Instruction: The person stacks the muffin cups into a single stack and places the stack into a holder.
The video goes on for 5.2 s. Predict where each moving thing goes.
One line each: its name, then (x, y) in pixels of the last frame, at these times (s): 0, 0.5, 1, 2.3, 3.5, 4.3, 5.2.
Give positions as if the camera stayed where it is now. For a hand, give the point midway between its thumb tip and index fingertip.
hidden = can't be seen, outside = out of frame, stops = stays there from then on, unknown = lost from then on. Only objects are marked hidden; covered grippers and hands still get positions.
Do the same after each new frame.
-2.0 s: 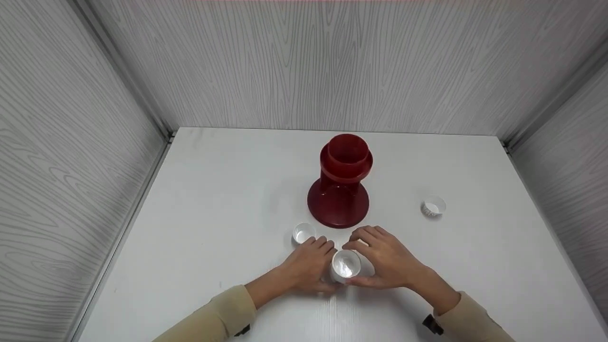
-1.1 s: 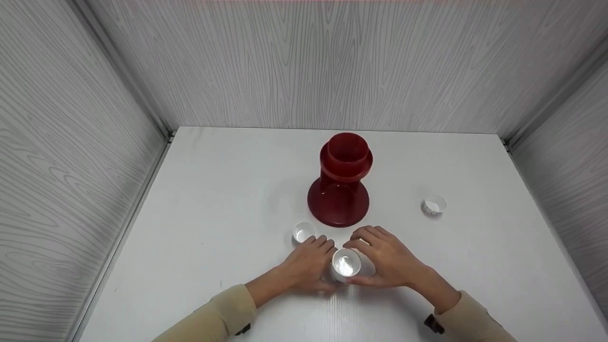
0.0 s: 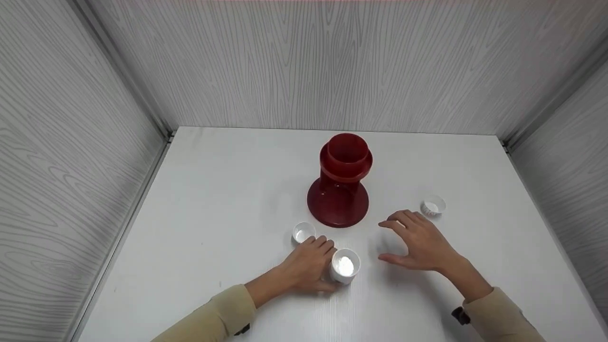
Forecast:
white muffin cup: (432, 206) (432, 206) hidden (433, 206) (434, 205) (430, 208) (418, 213)
right hand: (376, 236) (396, 221) (410, 213) (426, 200) (430, 200) (428, 202) (415, 208)

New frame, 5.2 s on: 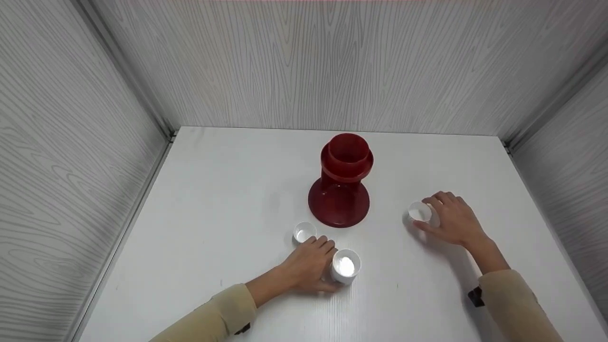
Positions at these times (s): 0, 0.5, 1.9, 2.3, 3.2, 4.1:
white muffin cup: (419, 214) (409, 218) (387, 230) (383, 233) (374, 241) (362, 254)
right hand: (416, 209) (405, 213) (382, 226) (377, 229) (368, 237) (356, 249)

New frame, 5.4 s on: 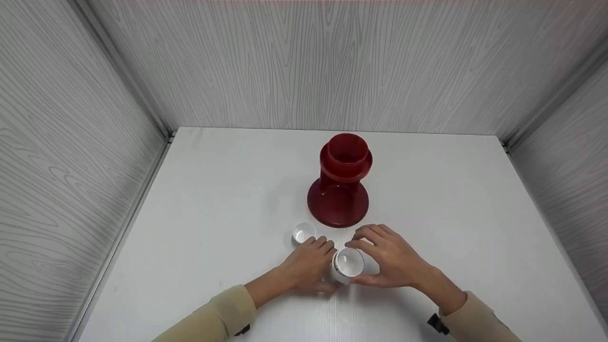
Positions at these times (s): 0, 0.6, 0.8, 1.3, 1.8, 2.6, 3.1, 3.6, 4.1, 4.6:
left hand: (333, 266) (333, 266) (333, 266) (333, 266) (333, 266) (329, 259) (322, 247) (309, 230) (302, 226) (301, 227)

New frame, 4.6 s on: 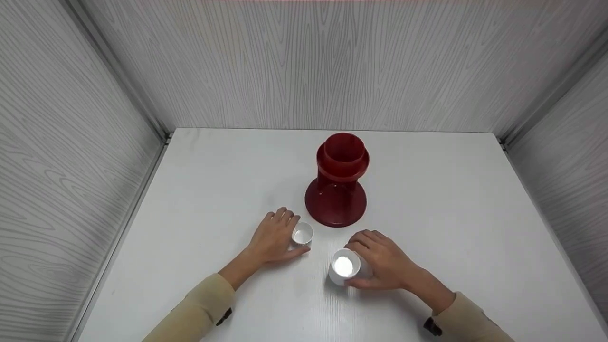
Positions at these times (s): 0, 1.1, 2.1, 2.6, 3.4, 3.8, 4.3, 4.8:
white muffin cup: (301, 234) (301, 237) (312, 241) (318, 242) (329, 248) (337, 253) (345, 260) (345, 261)
left hand: (299, 228) (299, 230) (309, 235) (316, 236) (328, 244) (336, 249) (343, 256) (345, 258)

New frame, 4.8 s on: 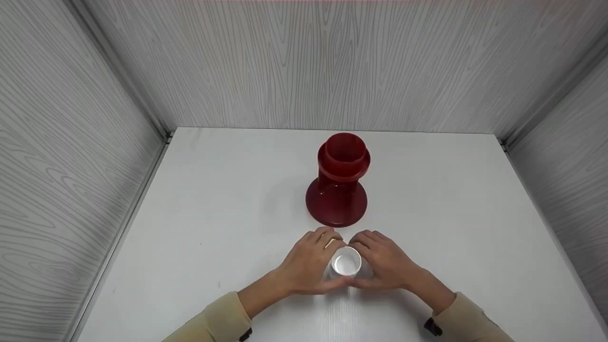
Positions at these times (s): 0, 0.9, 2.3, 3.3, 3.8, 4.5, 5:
stack of white muffin cups: (346, 267) (346, 267) (345, 264) (346, 259) (349, 250) (351, 239) (352, 233)
white muffin cup: (346, 261) (346, 263) (346, 262) (347, 256) (351, 247) (353, 235) (354, 231)
left hand: (345, 258) (344, 259) (332, 264) (332, 259) (333, 251) (338, 234) (341, 229)
right hand: (341, 261) (342, 262) (345, 264) (343, 258) (345, 252) (346, 239) (347, 232)

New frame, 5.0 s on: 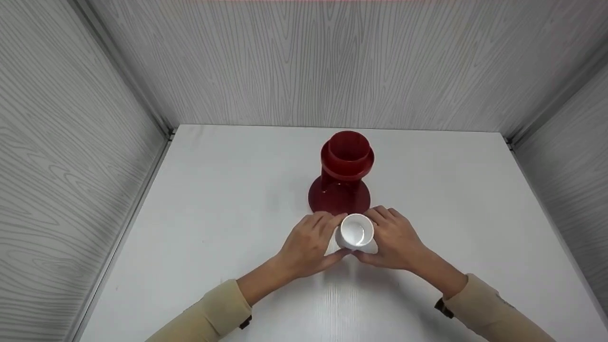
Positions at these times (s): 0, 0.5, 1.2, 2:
stack of white muffin cups: (355, 232) (357, 221) (360, 206) (364, 176)
white muffin cup: (357, 230) (358, 221) (362, 204) (367, 174)
left hand: (344, 228) (345, 218) (347, 203) (348, 174)
right hand: (350, 231) (353, 220) (356, 205) (358, 178)

